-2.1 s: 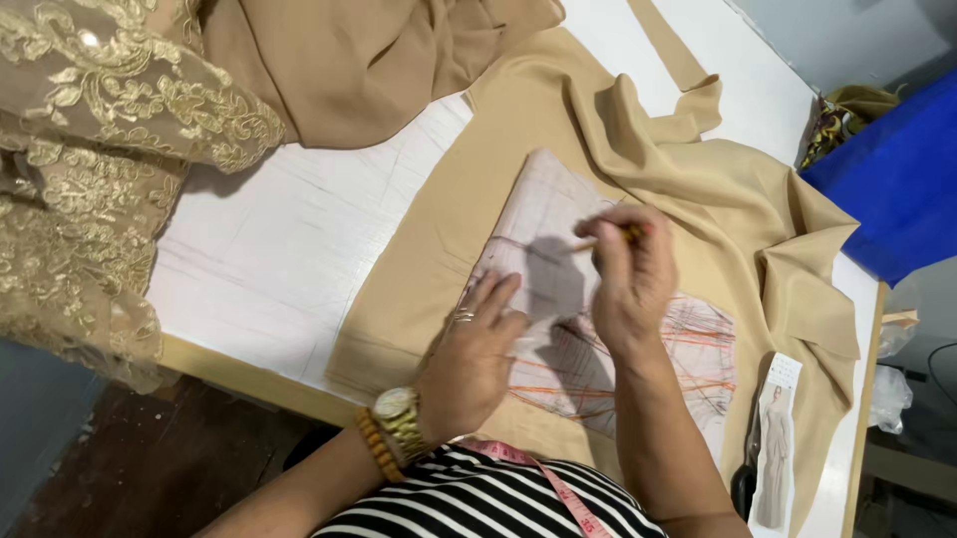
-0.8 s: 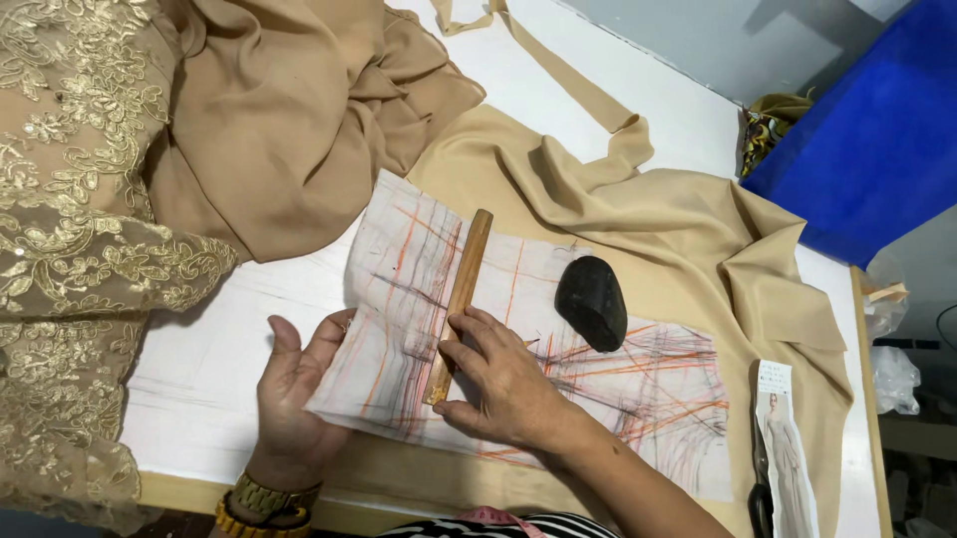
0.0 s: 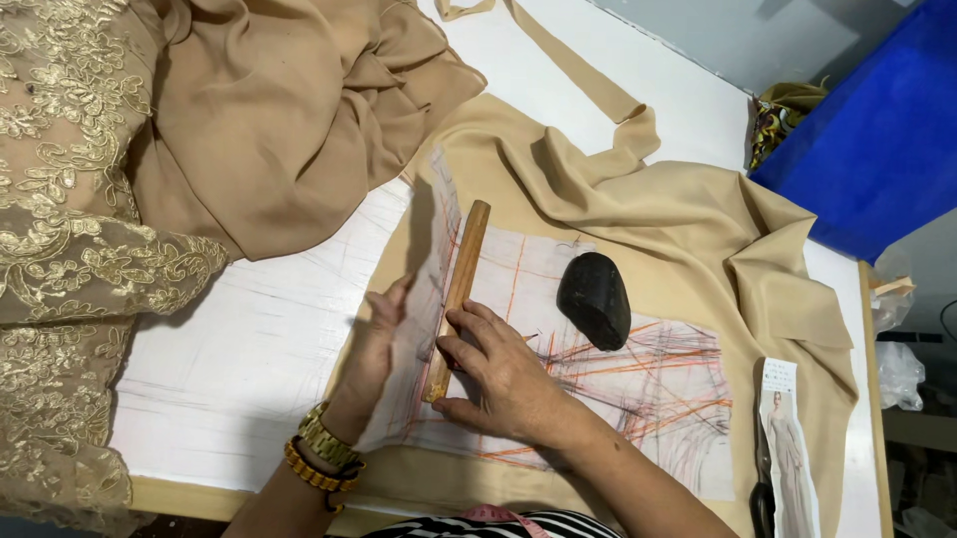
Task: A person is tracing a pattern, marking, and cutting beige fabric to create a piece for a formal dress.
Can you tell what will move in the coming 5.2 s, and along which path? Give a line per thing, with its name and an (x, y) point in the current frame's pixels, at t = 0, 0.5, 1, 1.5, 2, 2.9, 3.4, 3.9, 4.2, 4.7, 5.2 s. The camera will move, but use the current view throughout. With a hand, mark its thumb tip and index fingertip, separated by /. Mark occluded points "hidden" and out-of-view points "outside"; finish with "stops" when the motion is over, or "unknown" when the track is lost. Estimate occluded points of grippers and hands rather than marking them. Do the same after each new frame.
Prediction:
white pattern piece with colored lines: (546, 336) (554, 344) (536, 335) (536, 393) (536, 393) (536, 393) (536, 393) (536, 393) (536, 393) (536, 393) (595, 374)
wooden ruler: (458, 299) (478, 206) stops
yellow pencil: hidden hidden (618, 331) (464, 326) (449, 336) (490, 217) (464, 263) (438, 309) (426, 329) (584, 345) (550, 389)
left hand: (369, 292)/(429, 264) (532, 347)/(487, 283) (551, 350)/(488, 303) (541, 381)/(510, 320) (539, 387)/(498, 312) (539, 384)/(497, 317) (527, 378)/(509, 311) (537, 386)/(501, 335) (531, 389)/(499, 339) (518, 400)/(499, 334) (402, 460)/(370, 401)
right hand: (435, 404)/(441, 339) (459, 371)/(463, 325) (540, 364)/(546, 334) (474, 311)/(456, 314) (428, 342)/(434, 332) (478, 221)/(479, 220) (451, 313)/(449, 309) (427, 309)/(433, 303) (408, 334)/(415, 317) (567, 334)/(561, 333) (533, 407)/(545, 364)

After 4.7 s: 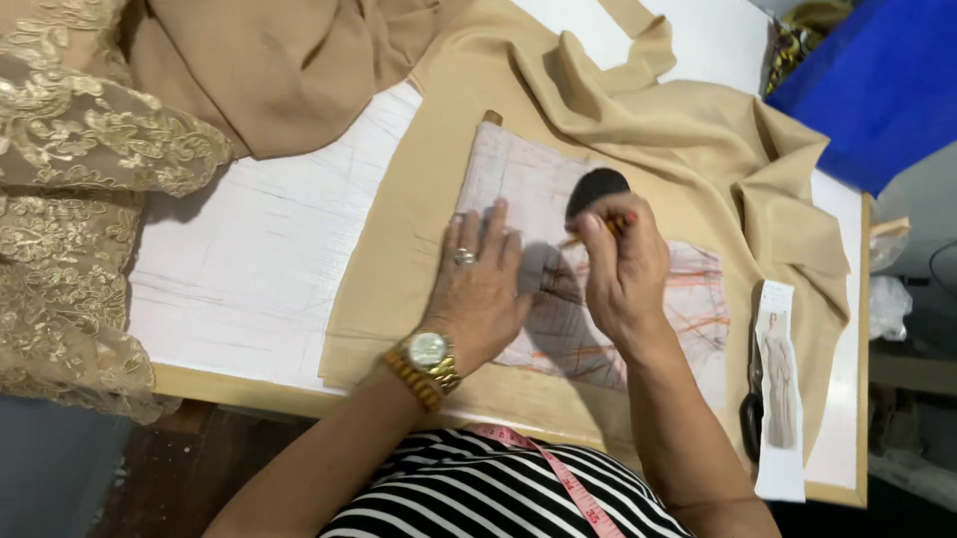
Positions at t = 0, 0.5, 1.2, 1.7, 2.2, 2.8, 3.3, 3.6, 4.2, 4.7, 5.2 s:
white pattern piece with colored lines: (565, 284) (607, 278) (582, 290) (624, 291) (656, 297) (665, 286) (573, 271) (520, 262) stops
black stone weight: (598, 191) (598, 191) (598, 191) (598, 191) (598, 191) (598, 191) (598, 191) (598, 191) (610, 209) (602, 204) (648, 249)
yellow pencil: (606, 227) (562, 293) (530, 297) (744, 314) (821, 349) (827, 320) (705, 259) (632, 223) (634, 204) (635, 191) (685, 232)
left hand: (533, 297)/(514, 233) (420, 350)/(387, 297) (410, 350)/(390, 310) (406, 350)/(390, 309) (403, 349)/(394, 312) (399, 348)/(397, 314) (369, 312)/(394, 270) (370, 319)/(355, 261) (348, 311)/(282, 248) (343, 305)/(340, 272) (347, 304)/(340, 270)
right hand: (589, 215)/(582, 218) (545, 311)/(557, 269) (514, 324)/(514, 266) (696, 308)/(724, 275) (786, 332)/(809, 314) (789, 302)/(818, 290) (495, 430)/(480, 345) (600, 231)/(627, 198) (605, 242)/(649, 203) (593, 226)/(633, 160) (642, 272)/(669, 210)

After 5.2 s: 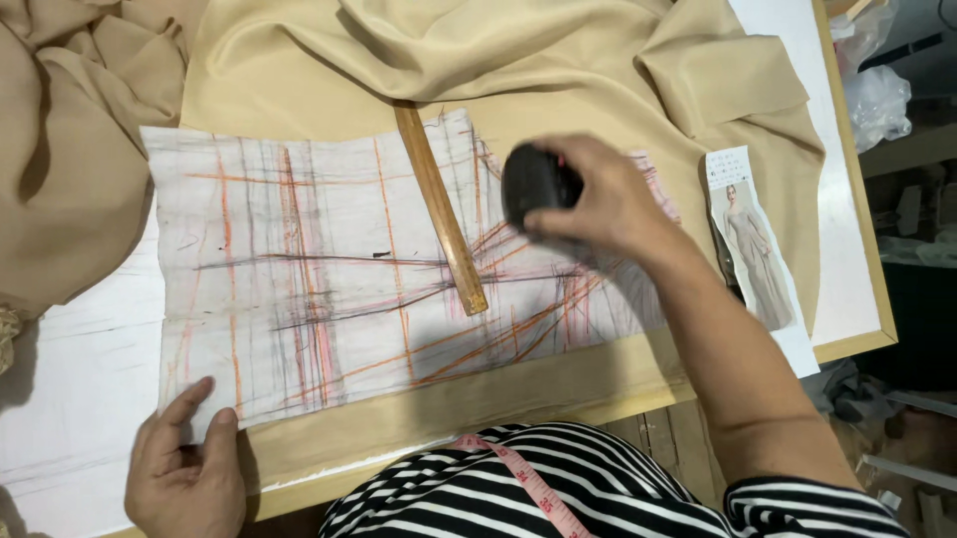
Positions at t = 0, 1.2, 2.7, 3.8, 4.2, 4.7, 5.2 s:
white pattern piece with colored lines: (411, 269) (542, 257) (354, 251) (354, 288) (394, 298) (547, 157) (664, 50)
wooden ruler: (440, 209) (440, 209) hidden (415, 180) (377, 232) (53, 423) (349, 380)
black stone weight: (538, 190) (745, 373) (642, 293) (633, 292) stops
yellow pencil: (561, 161) (789, 380) (674, 284) (580, 277) hidden hidden hidden
left hand: (223, 409)/(194, 382) (639, 344)/(637, 324) (292, 323)/(285, 323) (432, 271)/(436, 207) (383, 309)/(332, 220) (189, 516)/(116, 478) (320, 415)/(322, 379)
right hand: (533, 226)/(535, 142) (724, 394)/(780, 350) (630, 327)/(656, 257) (548, 296)/(567, 227) (557, 288)/(525, 248) unknown

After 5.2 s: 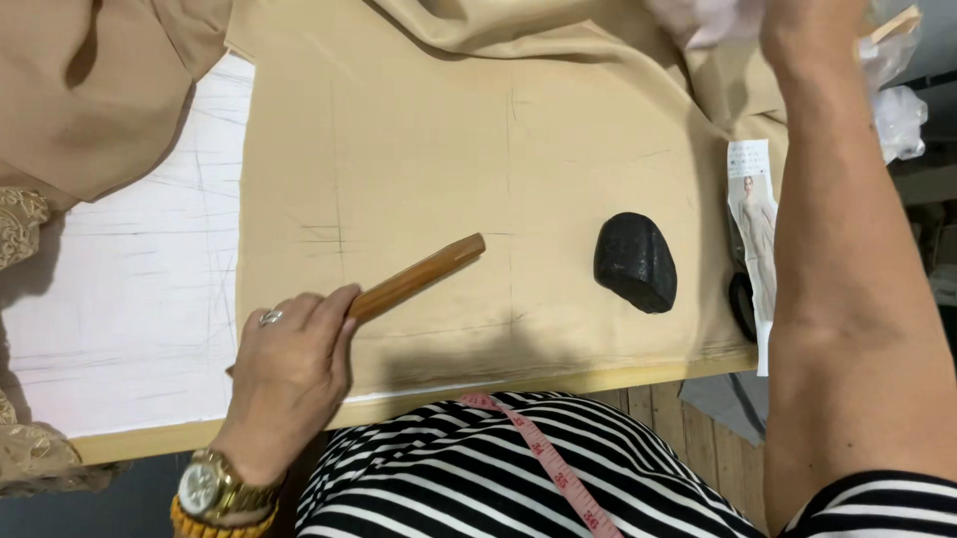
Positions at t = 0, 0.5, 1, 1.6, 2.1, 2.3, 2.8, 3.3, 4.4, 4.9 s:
white pattern piece with colored lines: (710, 18) outside stops
wooden ruler: (374, 302) (482, 236) (504, 245) stops
yellow pencil: hidden hidden (620, 464) (543, 510) hidden hidden hidden hidden (367, 169) (356, 165)
pink measuring tape: (550, 460) (550, 460) (575, 510) (476, 481) (588, 419) (651, 381) (521, 272) (467, 296) (404, 226) (404, 223)
left hand: (351, 320)/(355, 288) (462, 253)/(471, 221) (556, 441)/(583, 430) (437, 476)/(430, 480) unknown
right hand: (767, 11)/(746, 13) (663, 309)/(642, 283) (565, 476)/(554, 479) (531, 512)/(519, 532) (637, 476)/(607, 451) (698, 427)/(678, 411) (565, 262)/(555, 237) (394, 217)/(384, 198) (356, 194)/(355, 197) (344, 190)/(347, 192)

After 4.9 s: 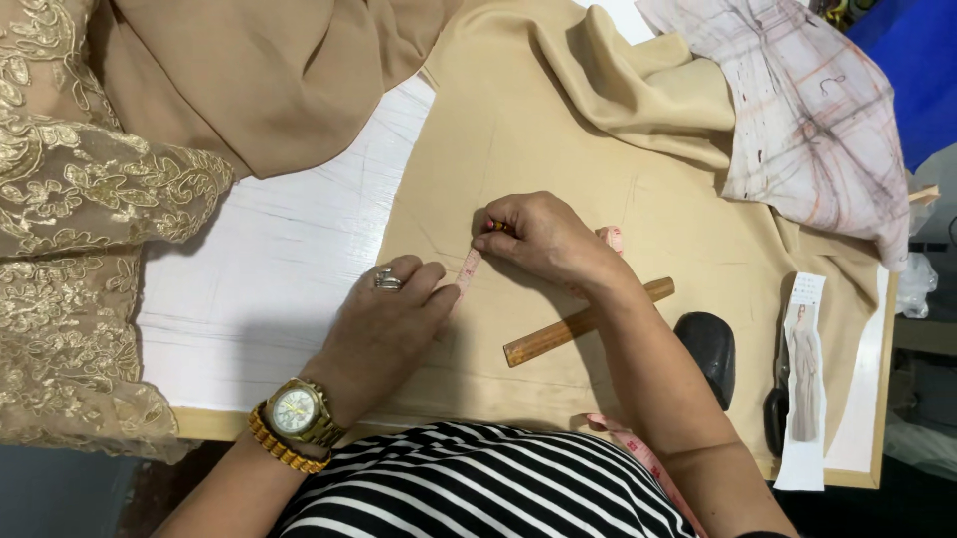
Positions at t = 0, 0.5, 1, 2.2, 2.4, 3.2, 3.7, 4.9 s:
yellow pencil: (496, 226) (493, 222) (492, 227) (522, 110) (531, 96) (546, 147) (541, 141) (651, 377)
pink measuring tape: (473, 263) (474, 261) (473, 268) (497, 162) (495, 161) (488, 186) (490, 183) (616, 251)
left hand: (444, 313)/(447, 298) (454, 309)/(462, 287) (453, 311)/(466, 288) (464, 248)/(498, 217) (455, 243)/(492, 203) (464, 266)/(489, 186) (467, 265)/(482, 167) (518, 237)/(509, 206)
right hand: (479, 246)/(478, 246) (477, 238)/(478, 235) (477, 244)/(477, 242) (500, 126)/(504, 116) (505, 112)/(519, 87) (515, 140)/(520, 143) (506, 133)/(509, 142) (649, 375)/(664, 346)

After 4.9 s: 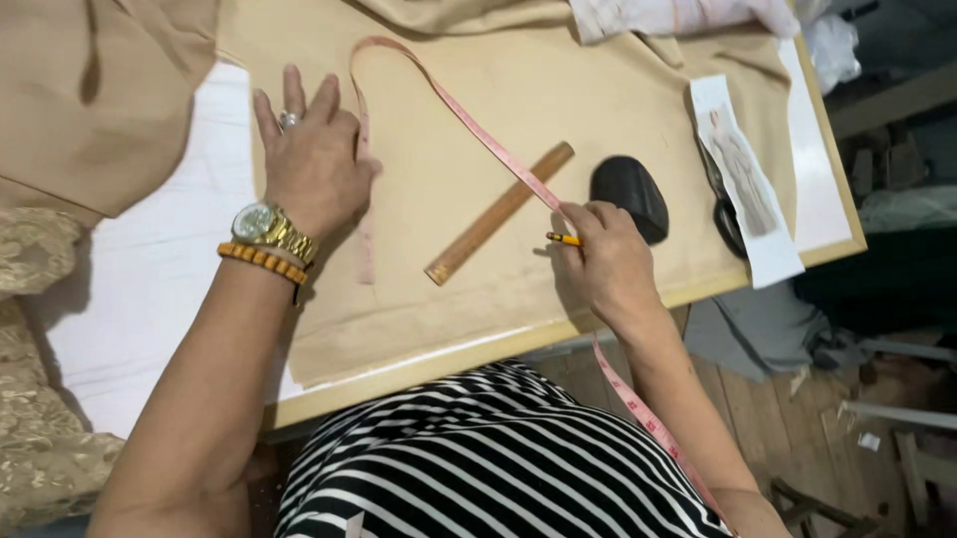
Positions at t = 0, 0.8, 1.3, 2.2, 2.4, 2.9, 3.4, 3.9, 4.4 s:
wooden ruler: (499, 214) (505, 209) (449, 142) (424, 120) (428, 116) (437, 111) (435, 107) (430, 109) (395, 112)
yellow pencil: (567, 239) (749, 177) (587, 32) (529, 24) (529, 23) (527, 27) (470, 34) (454, 32) (461, 30)
pink measuring tape: (490, 142) (595, 297) stops
left hand: (377, 167)/(358, 144) (483, 264)/(477, 253) (419, 170)/(425, 152) (518, 161)/(461, 93) (517, 159)/(463, 84) (521, 152)/(471, 96) (522, 144)/(471, 95) (523, 143)/(470, 92) (482, 158)/(426, 100)
right hand: (565, 238)/(565, 205) (743, 165)/(692, 163) (581, 26)/(584, 21) (521, 20)/(537, 6) (521, 19)/(537, 5) (516, 21)/(532, 8) (459, 30)/(475, 13) (439, 29)/(454, 10) (448, 30)/(463, 12)

